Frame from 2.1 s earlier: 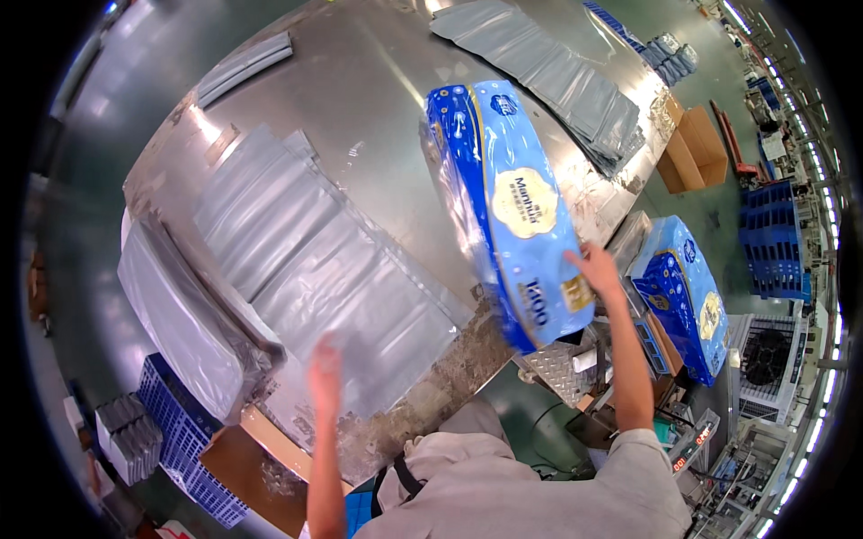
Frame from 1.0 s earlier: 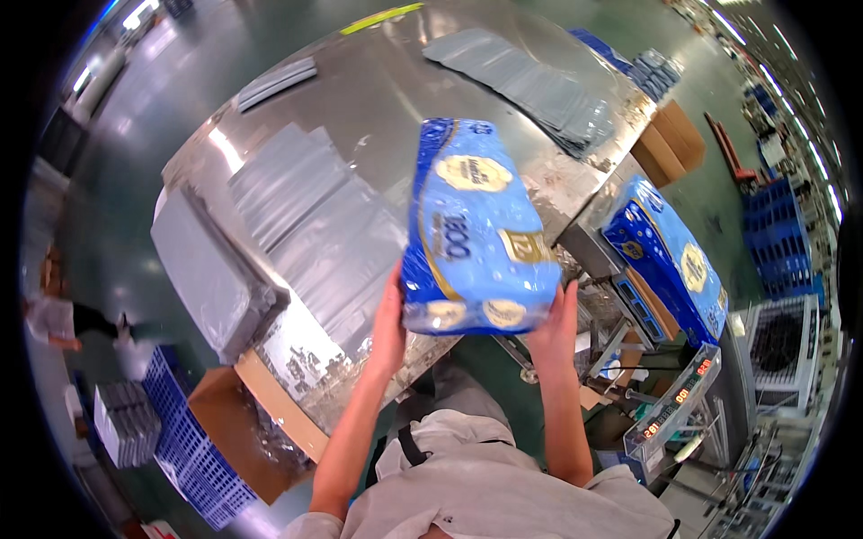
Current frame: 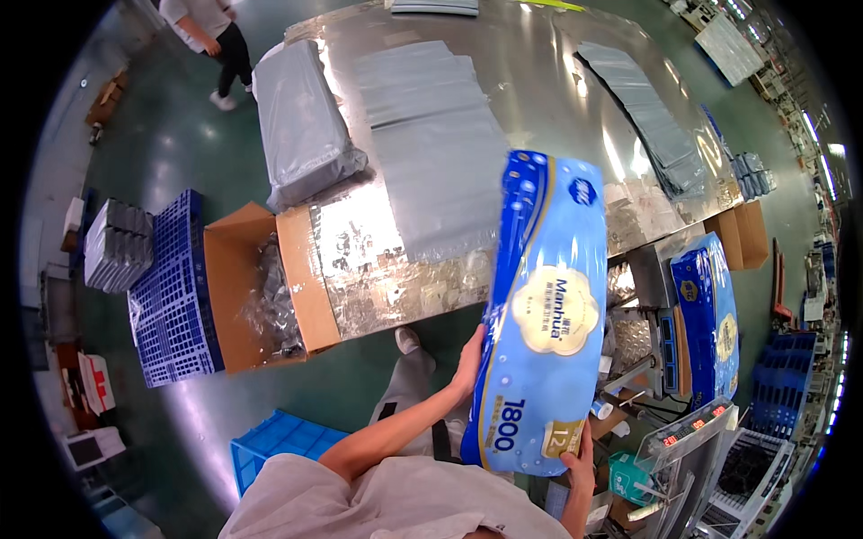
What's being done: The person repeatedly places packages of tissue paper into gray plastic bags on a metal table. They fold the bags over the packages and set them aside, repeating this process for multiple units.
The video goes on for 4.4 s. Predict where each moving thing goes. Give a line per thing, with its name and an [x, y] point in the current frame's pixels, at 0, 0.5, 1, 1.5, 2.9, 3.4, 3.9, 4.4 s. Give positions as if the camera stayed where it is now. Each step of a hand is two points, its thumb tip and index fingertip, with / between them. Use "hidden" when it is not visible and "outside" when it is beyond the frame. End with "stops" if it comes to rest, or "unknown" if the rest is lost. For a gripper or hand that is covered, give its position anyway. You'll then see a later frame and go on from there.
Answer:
blue tissue paper pack: [542, 317] [472, 337] [484, 338] [500, 343] [463, 313] [464, 289] [472, 281] [468, 281]
gray plastic mailer bag: [438, 186] [438, 186] [438, 186] [446, 157] [447, 133] [434, 129] [455, 121] [447, 126]
left hand: [478, 328]/[498, 334] [440, 372]/[460, 367] [399, 242]/[400, 230] [408, 233]/[429, 211] [418, 172]/[413, 169] [423, 171]/[418, 167] [418, 173]/[415, 173] [424, 176]/[430, 168]
right hand: [563, 455]/[580, 413] [544, 425]/[526, 411] [551, 434]/[540, 419] [562, 434]/[551, 418] [510, 429]/[496, 415] [524, 239]/[532, 231] [431, 169]/[430, 151] [506, 165]/[506, 151]

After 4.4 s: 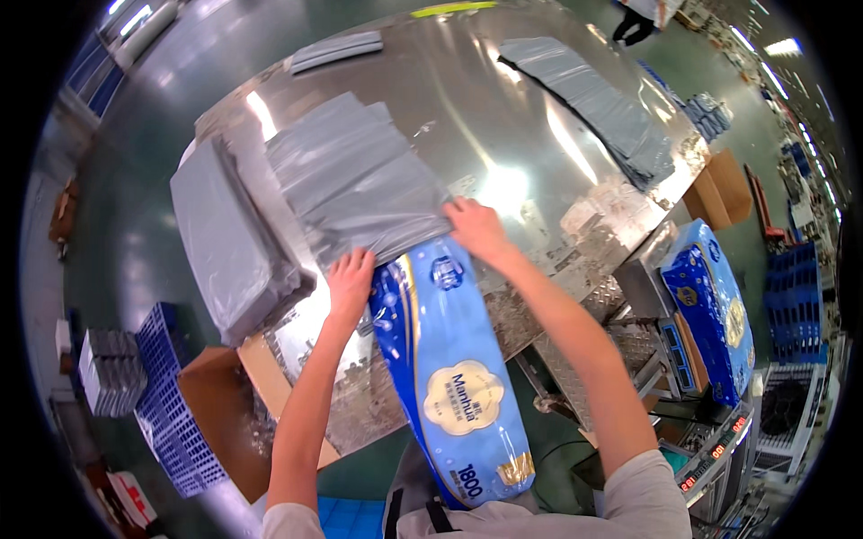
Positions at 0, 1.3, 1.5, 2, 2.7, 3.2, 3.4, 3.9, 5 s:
blue tissue paper pack: [448, 373] [474, 417] [490, 467] [496, 466] [405, 314] [333, 166] hidden hidden hidden
gray plastic mailer bag: [375, 209] [439, 278] [460, 329] [483, 368] [402, 135] [340, 134] [374, 207] [380, 219] [376, 233]
left hand: [368, 272]/[371, 261] [416, 411]/[411, 407] [432, 462]/[427, 456] [373, 504]/[372, 499] unknown
right hand: [455, 228]/[451, 213] [518, 384]/[518, 377] [529, 441]/[527, 435] [609, 468]/[606, 451] unknown

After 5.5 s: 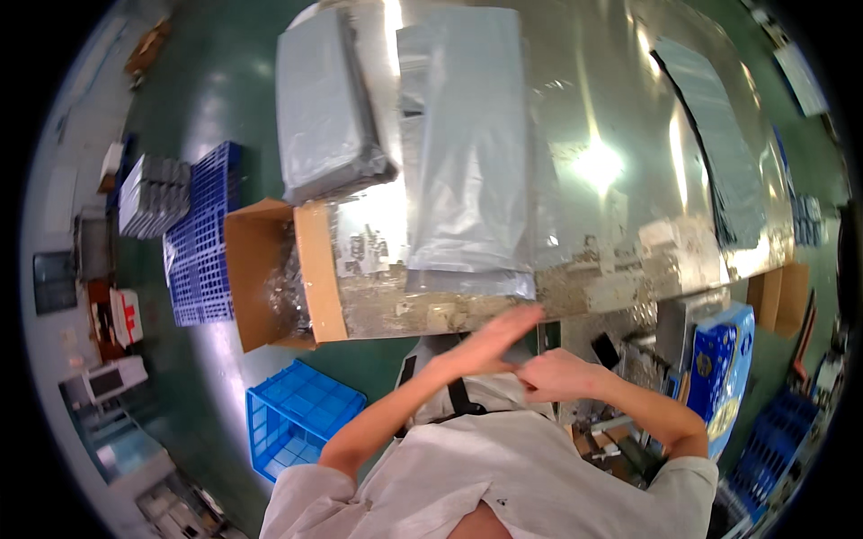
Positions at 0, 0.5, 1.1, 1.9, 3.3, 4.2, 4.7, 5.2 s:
gray plastic mailer bag: [472, 155] [472, 155] [469, 144] [476, 144] [478, 124] [476, 120] [474, 119] [422, 95]
left hand: [511, 358]/[528, 319] [326, 324]/[338, 318] [301, 310]/[299, 303] [452, 250]/[463, 247] [398, 223]/[399, 223] [440, 233]/[419, 213] [429, 174]/[438, 184] [372, 157]/[373, 144]
right hand: [539, 393]/[542, 384] [348, 307]/[356, 299] [444, 283]/[445, 271] [516, 258]/[507, 251] [541, 235]/[545, 241] [510, 237]/[529, 220] [538, 184]/[521, 183] [485, 155]/[500, 134]

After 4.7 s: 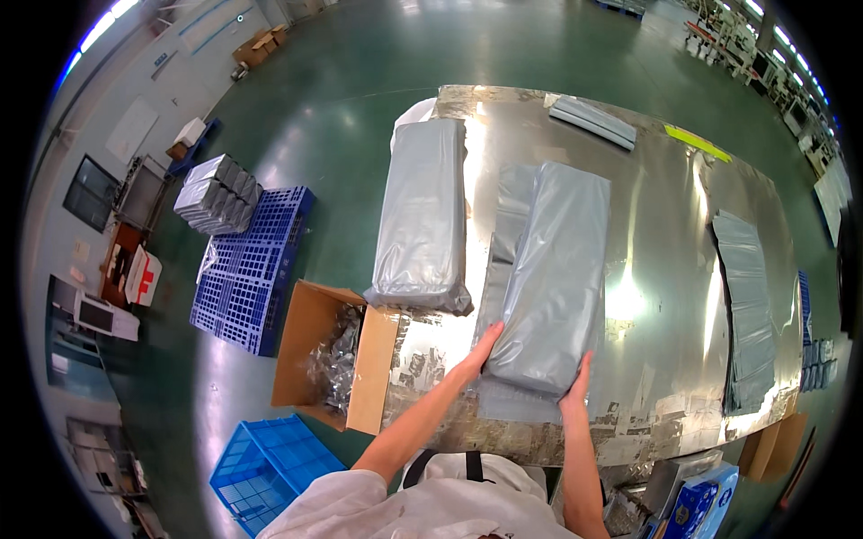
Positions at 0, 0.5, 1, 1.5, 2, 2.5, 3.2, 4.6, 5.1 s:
blue tissue paper pack: [701, 505] [701, 505] [701, 505] [701, 505] [702, 535] [691, 516] [595, 351] outside outside
gray plastic mailer bag: [553, 280] [527, 261] [415, 197] [419, 203] stops
left hand: [503, 321]/[504, 326] [473, 305]/[470, 285] [375, 252]/[381, 252] [359, 243]/[373, 247] [422, 392]/[427, 382] [457, 419]/[460, 413] [497, 415]/[501, 406] [395, 431]/[402, 418] [409, 482]/[404, 466]
right hand: [589, 351]/[573, 344] [566, 336]/[577, 312] [445, 254]/[464, 238] [439, 272]/[456, 262] [697, 475]/[705, 470] [681, 481]/[685, 482] [626, 274]/[636, 258] [537, 471]/[537, 465] [487, 510]/[502, 498]

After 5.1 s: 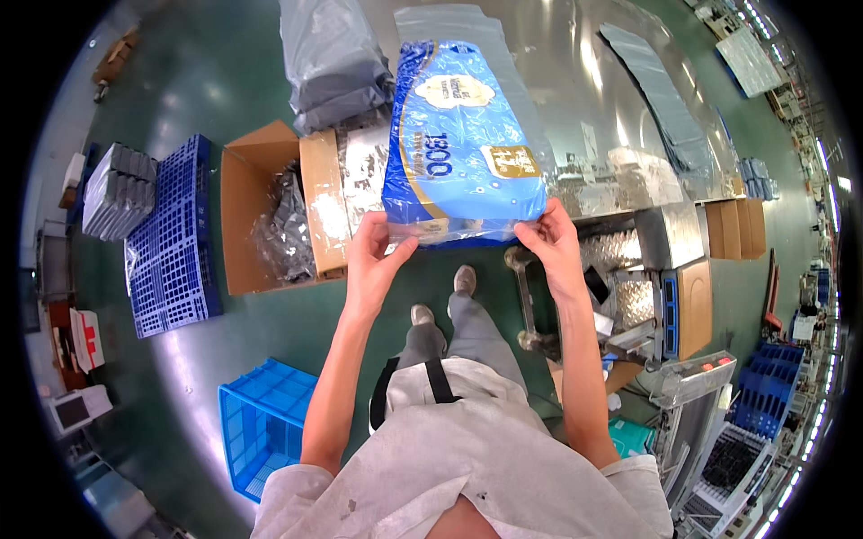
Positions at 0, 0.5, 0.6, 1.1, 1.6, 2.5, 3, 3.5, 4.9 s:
blue tissue paper pack: [461, 141] [451, 209] [449, 217] [468, 234] [508, 273] [496, 265] [504, 257] [503, 257] [527, 179]
gray plastic mailer bag: [475, 136] [475, 136] [475, 136] [475, 136] [475, 136] [472, 96] [473, 87] [471, 77] [470, 75]
left hand: [416, 243]/[402, 223] [403, 352]/[401, 344] [392, 356]/[394, 347] [394, 274]/[415, 279] [459, 293]/[465, 293] [431, 156]/[432, 146] [431, 125]/[426, 121] [434, 108]/[435, 102] [469, 113]/[468, 106]
right hand: [519, 230]/[525, 210] [494, 349]/[489, 333] [501, 335]/[499, 321] [488, 317]/[495, 296] [557, 341]/[548, 340] [563, 367]/[541, 356] [573, 357]/[552, 345] [563, 356]/[551, 349] [477, 115]/[484, 99]

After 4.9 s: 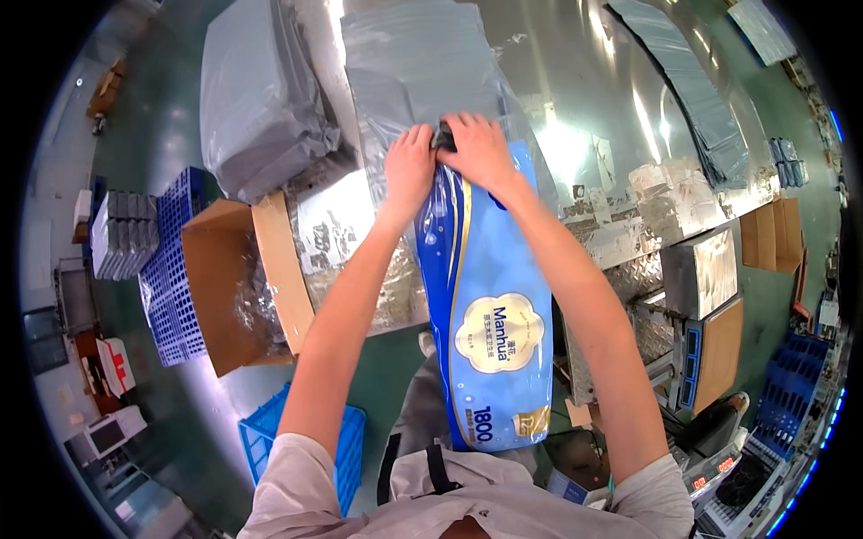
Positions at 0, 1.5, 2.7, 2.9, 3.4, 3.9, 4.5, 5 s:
blue tissue paper pack: [485, 303] [481, 301] [495, 370] [498, 358] [484, 391] hidden hidden hidden
gray plastic mailer bag: [431, 94] [450, 108] [481, 235] [485, 233] [502, 309] outside outside outside
left hand: [436, 148]/[432, 140] [403, 185]/[399, 182] [432, 348]/[431, 341] [447, 340]/[444, 336] [423, 408]/[429, 396] [82, 365]/[90, 364] unknown
right hand: [447, 149]/[454, 124] [526, 172]/[527, 161] [553, 321]/[535, 328] [542, 328]/[540, 321] [521, 402]/[521, 396] [742, 517]/[713, 535] unknown

